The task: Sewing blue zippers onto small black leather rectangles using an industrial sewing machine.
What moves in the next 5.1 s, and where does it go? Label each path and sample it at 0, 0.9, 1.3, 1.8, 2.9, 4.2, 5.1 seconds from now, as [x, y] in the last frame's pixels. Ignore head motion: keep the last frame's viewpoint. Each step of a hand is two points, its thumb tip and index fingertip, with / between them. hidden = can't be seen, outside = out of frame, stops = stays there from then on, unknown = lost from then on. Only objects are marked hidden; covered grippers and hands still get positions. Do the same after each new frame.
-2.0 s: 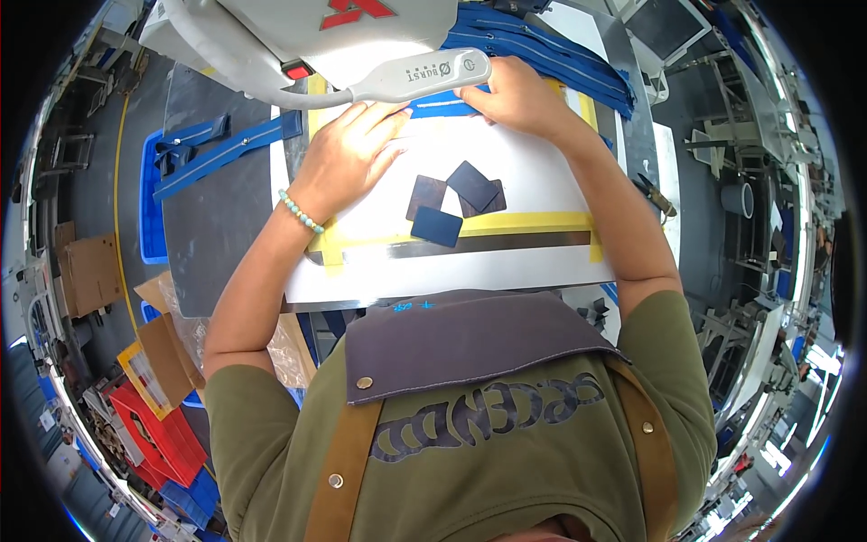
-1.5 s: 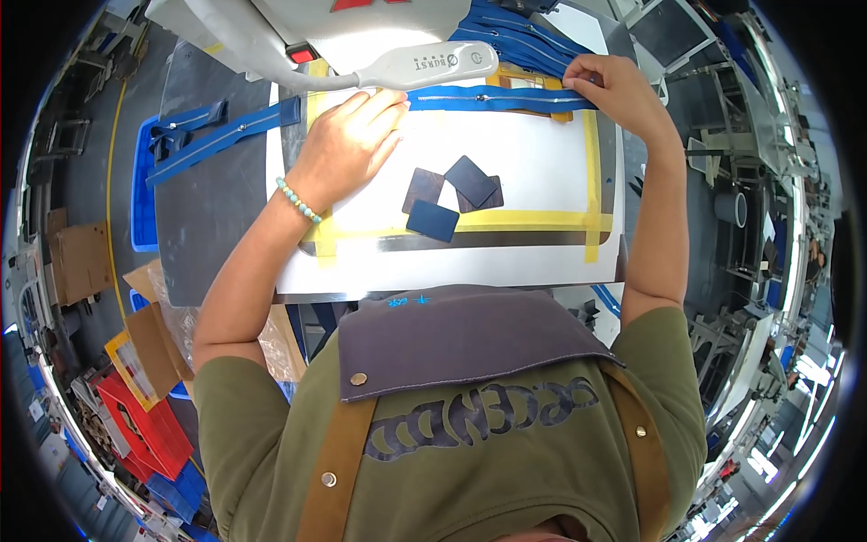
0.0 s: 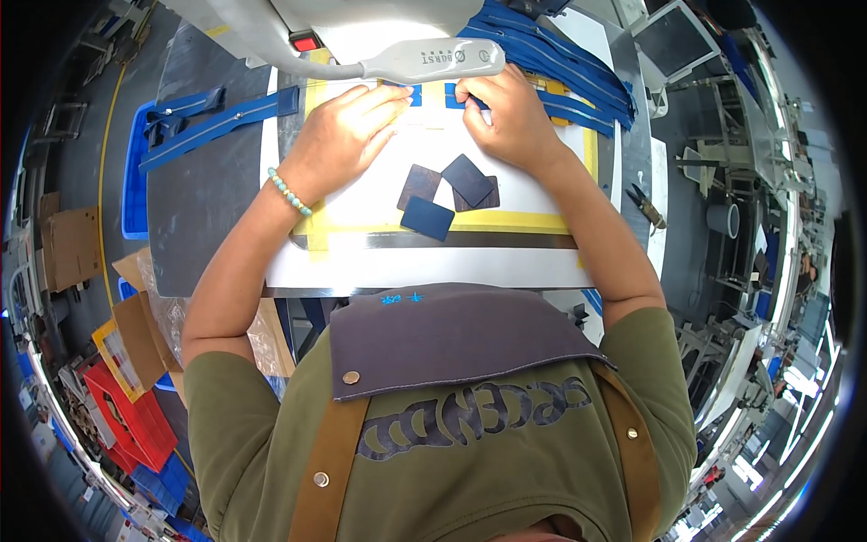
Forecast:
blue zipper: [539, 104] [541, 101] [521, 98] [537, 102] [528, 101] [531, 102] [535, 95]
left hand: [391, 126]/[402, 104] [393, 127]/[397, 107] [370, 135]/[379, 103] [383, 143]/[397, 106] [375, 133]/[394, 111] [372, 128]/[400, 106] [372, 120]/[401, 104]
right hand: [474, 104]/[471, 101] [472, 102]/[453, 88] [445, 139]/[411, 107] [459, 122]/[435, 97] [448, 125]/[427, 107] [445, 130]/[431, 108] [455, 125]/[442, 106]

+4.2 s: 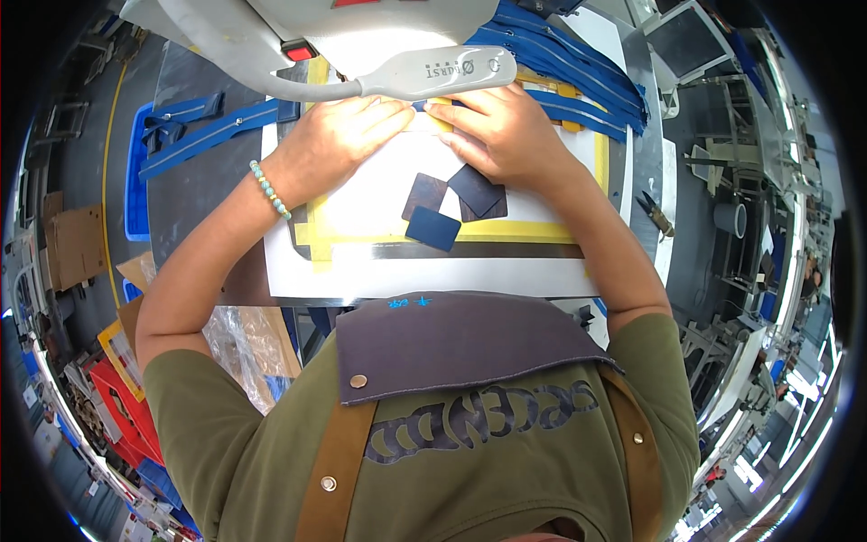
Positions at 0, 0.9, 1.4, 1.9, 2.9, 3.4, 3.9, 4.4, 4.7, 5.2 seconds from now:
blue zipper: [542, 104] [546, 98] [555, 99] [562, 87] [461, 100] [282, 270] [192, 109] [192, 135] stops
small black leather rectangle: [475, 190] [475, 190] [475, 190] [475, 190] [475, 190] [475, 190] [477, 201] [474, 203] [472, 181] [421, 157]
left hand: [376, 135]/[406, 111] [376, 126]/[406, 109] [369, 128]/[396, 110] [361, 119]/[372, 101] [368, 137]/[381, 105] [240, 108]/[302, 103] [169, 86]/[172, 75] [90, 166]/[79, 162] [287, 122]/[304, 106] [379, 176]/[387, 165]
right hand: [453, 136]/[438, 114] [463, 132]/[449, 112] [464, 134]/[445, 110] [459, 113]/[446, 86] [471, 116]/[468, 95] [412, 370]/[367, 337] [481, 250]/[471, 225] [486, 224]/[477, 192] [492, 215]/[475, 197] [456, 172]/[459, 171]

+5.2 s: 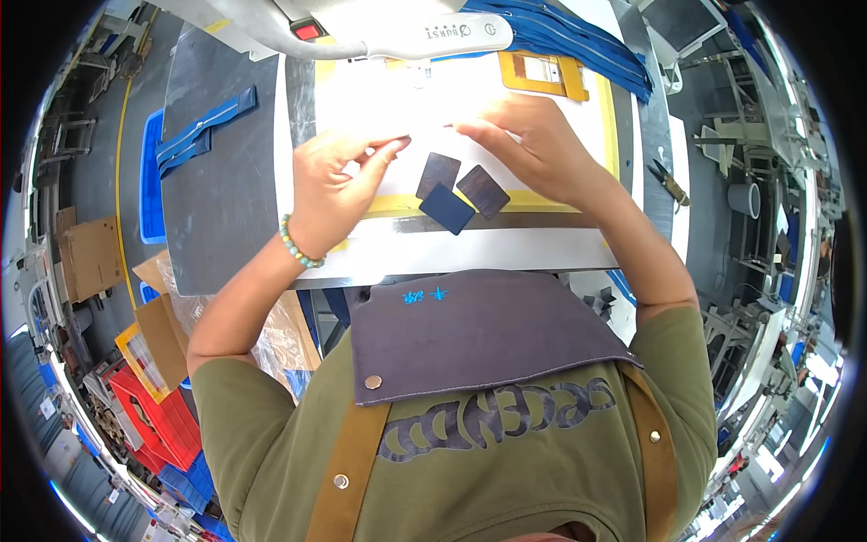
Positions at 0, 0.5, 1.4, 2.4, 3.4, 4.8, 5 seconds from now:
small black leather rectangle: [428, 131] [388, 91] [416, 81] [421, 83] [403, 90] [414, 82] [412, 82]
left hand: [387, 149]/[395, 138] [356, 123]/[375, 100] [384, 107]/[404, 89] [399, 103]/[409, 93] [394, 80]/[394, 74] [380, 104]/[392, 87] [386, 106]/[394, 88]
right hand: [462, 137]/[466, 139] [463, 64]/[447, 50] [470, 79]/[446, 68] [454, 97]/[439, 85] [450, 107]/[425, 91] [547, 10]/[552, 5] [551, 23]/[550, 11]

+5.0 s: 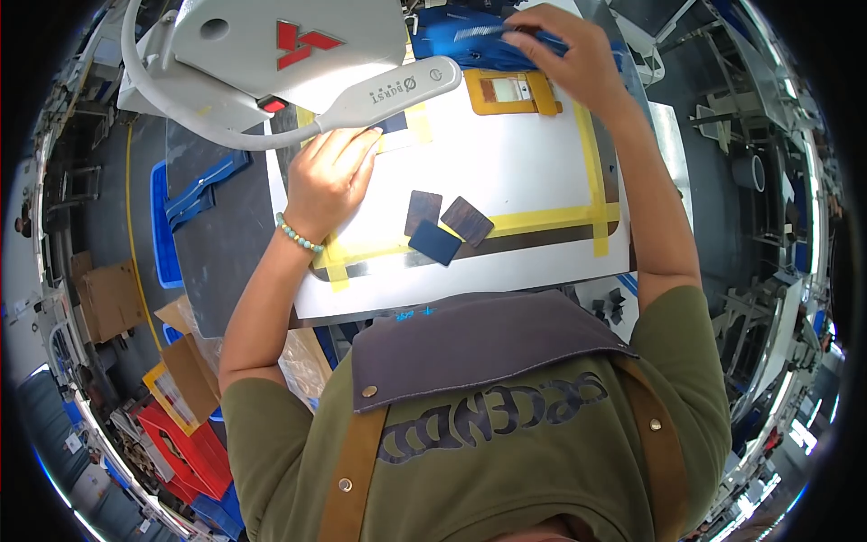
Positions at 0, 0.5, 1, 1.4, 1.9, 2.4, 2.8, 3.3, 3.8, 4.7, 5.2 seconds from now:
blue zipper: [512, 38] [438, 109] [478, 101] [474, 102] [474, 107] [475, 112] [447, 106] [451, 106] [514, 101] [506, 98] [503, 101]
left hand: [369, 150]/[373, 133] [391, 157]/[395, 128] stops
right hand: [513, 43]/[511, 30] [461, 119]/[456, 104] [548, 99]/[516, 79] [531, 103]/[516, 87] [497, 98]/[492, 80] [457, 69]/[427, 54] [469, 116]/[463, 111] [460, 117]/[451, 101] [442, 141]/[424, 128] [452, 137]/[438, 128] [440, 152]/[417, 128]

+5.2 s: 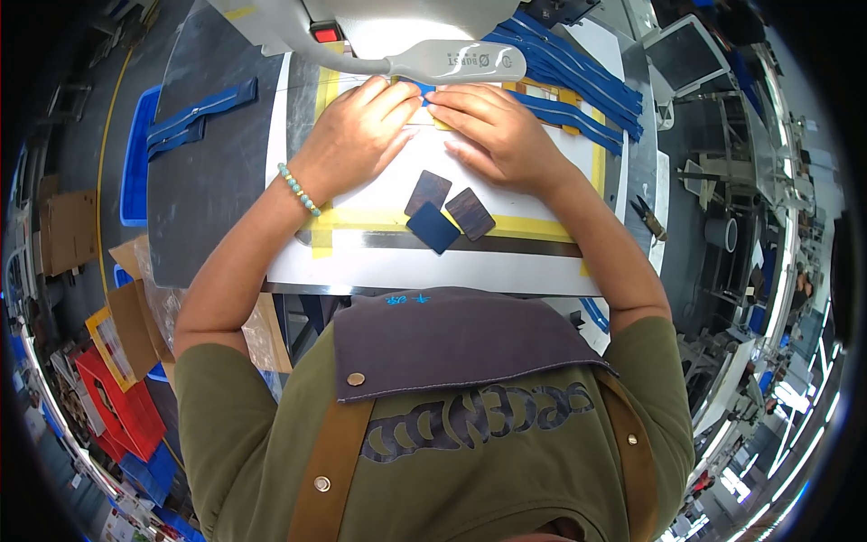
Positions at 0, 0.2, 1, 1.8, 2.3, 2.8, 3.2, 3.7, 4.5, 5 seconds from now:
blue zipper: [534, 107] [534, 107] [538, 108] [539, 108] [540, 107] [542, 107] [540, 108] [539, 106] [559, 107] [559, 108]
left hand: [408, 132]/[416, 104] [395, 127]/[397, 100] [388, 139]/[401, 103] [397, 144]/[410, 102] [419, 127]/[418, 105] [387, 133]/[406, 113] [389, 136]/[409, 109] [394, 135]/[409, 111] [385, 126]/[404, 99] [381, 129]/[409, 108]
right hand: [457, 140]/[441, 110] [448, 145]/[433, 108] [436, 147]/[423, 102] [451, 133]/[436, 101] [458, 131]/[436, 105] [456, 134]/[437, 110] [454, 135]/[437, 111] [458, 134]/[431, 106] [457, 122]/[431, 104] [460, 124]/[432, 105]

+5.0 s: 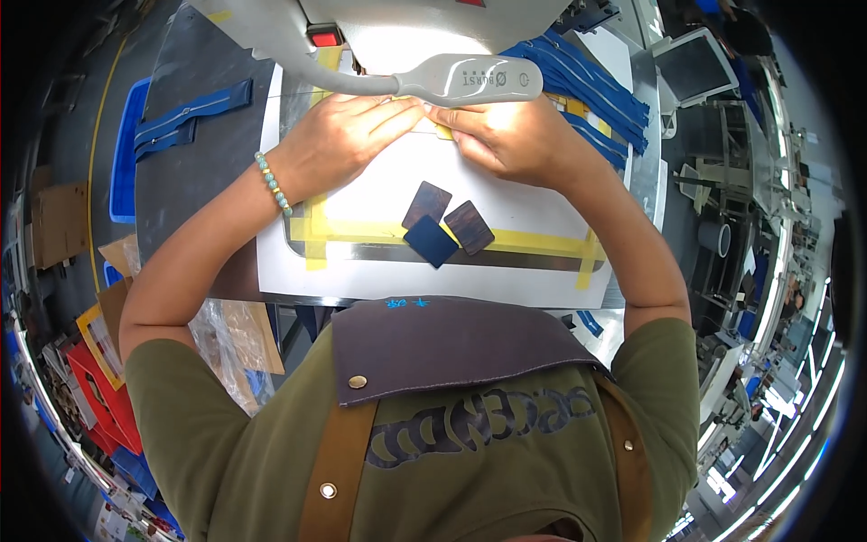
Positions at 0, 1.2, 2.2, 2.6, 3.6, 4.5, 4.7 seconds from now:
small black leather rectangle: hidden hidden [424, 105] [426, 106] [431, 109] [423, 137] [423, 135]
blue zipper: [569, 122] [553, 119] [557, 119] [564, 119] [577, 166] [515, 203] [513, 215]
left hand: [379, 135]/[410, 113] [383, 132]/[412, 113] [374, 129]/[407, 114] [365, 127]/[374, 109] [372, 134]/[389, 96] [420, 134]/[410, 143] [411, 124]/[411, 134]
right hand: [464, 133]/[436, 112] [479, 136]/[460, 116] [473, 137]/[454, 118] [481, 132]/[464, 115] [474, 127]/[478, 122] [478, 128]/[463, 118] [451, 138]/[439, 107]

